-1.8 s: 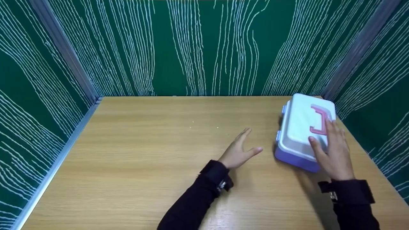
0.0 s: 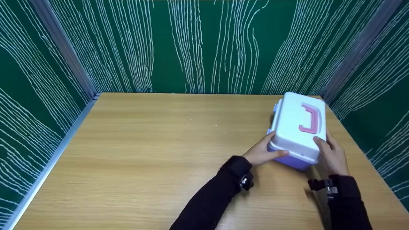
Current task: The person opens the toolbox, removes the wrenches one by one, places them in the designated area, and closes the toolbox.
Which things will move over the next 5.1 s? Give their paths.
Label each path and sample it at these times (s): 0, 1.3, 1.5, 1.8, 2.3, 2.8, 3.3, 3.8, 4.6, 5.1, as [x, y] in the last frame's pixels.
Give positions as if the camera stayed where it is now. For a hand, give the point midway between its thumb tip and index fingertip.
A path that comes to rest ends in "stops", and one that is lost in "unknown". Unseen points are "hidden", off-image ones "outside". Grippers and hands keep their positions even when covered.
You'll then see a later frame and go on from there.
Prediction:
purple toolbox with white lid: [298, 130] [251, 129] [244, 130] [236, 132] [227, 137] [219, 141] stops
left hand: [289, 139] [244, 138] [237, 138] [228, 141] [218, 147] [211, 153] [207, 155] [217, 144] [243, 156] [243, 156]
right hand: [330, 130] [280, 128] [273, 130] [264, 132] [255, 136] [248, 141] [247, 144] [255, 133] [247, 134] [246, 138]

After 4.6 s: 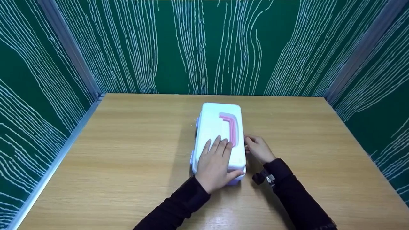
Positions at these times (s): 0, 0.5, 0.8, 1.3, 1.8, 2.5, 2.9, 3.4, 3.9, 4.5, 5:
right hand: [250, 135] [249, 139] [249, 137] [253, 136] [256, 132] [262, 133] [256, 138] [251, 143] [249, 143] [251, 140] [251, 140]

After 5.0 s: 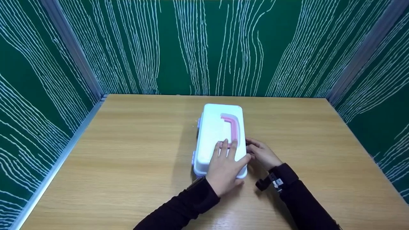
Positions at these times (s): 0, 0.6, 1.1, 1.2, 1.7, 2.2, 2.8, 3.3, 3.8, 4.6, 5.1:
purple toolbox with white lid: [221, 144] [220, 143] [218, 141] [217, 140] [214, 140] [212, 140] [202, 142] [198, 142] stops
left hand: [254, 167] [253, 162] [247, 152] [244, 149] [221, 137] [197, 131] [166, 130] [157, 134] [157, 142] [156, 149] [159, 153]

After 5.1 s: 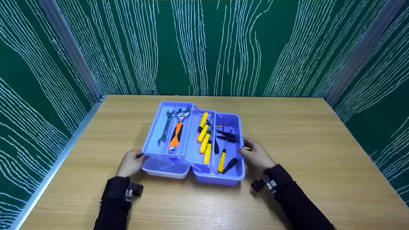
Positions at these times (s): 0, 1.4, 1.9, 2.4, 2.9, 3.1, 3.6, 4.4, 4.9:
silver open-ended wrench: [166, 128] [166, 128] [166, 128] [169, 124] [166, 125] [166, 125] [162, 124] [156, 124] [172, 118]
left hand: [158, 153] [172, 107] [177, 120] [174, 124] [174, 126] [174, 126] [173, 125] [171, 119] [183, 112]

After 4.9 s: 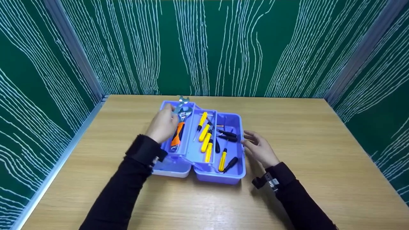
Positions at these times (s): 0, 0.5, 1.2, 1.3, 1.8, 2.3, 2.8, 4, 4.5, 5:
silver open-ended wrench: [175, 112] [210, 127] [228, 139] [227, 140] [252, 132] [271, 127] [269, 135] [264, 142] stops
left hand: [184, 111] [218, 127] [234, 142] [235, 143] [205, 130] [163, 125] [161, 131] stops
right hand: [251, 135] [240, 134] [233, 145] [234, 144] [258, 132] [277, 126] [276, 134] [272, 145] [272, 147] [271, 141]

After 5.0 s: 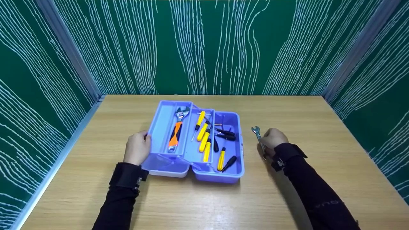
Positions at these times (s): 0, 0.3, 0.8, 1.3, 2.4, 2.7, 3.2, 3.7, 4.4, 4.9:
left hand: [159, 133] [159, 134] [159, 133] [159, 133] [191, 120] [190, 133] [190, 133] [188, 133] [189, 125] [185, 122]
right hand: [269, 139] [257, 128] [246, 134] stops

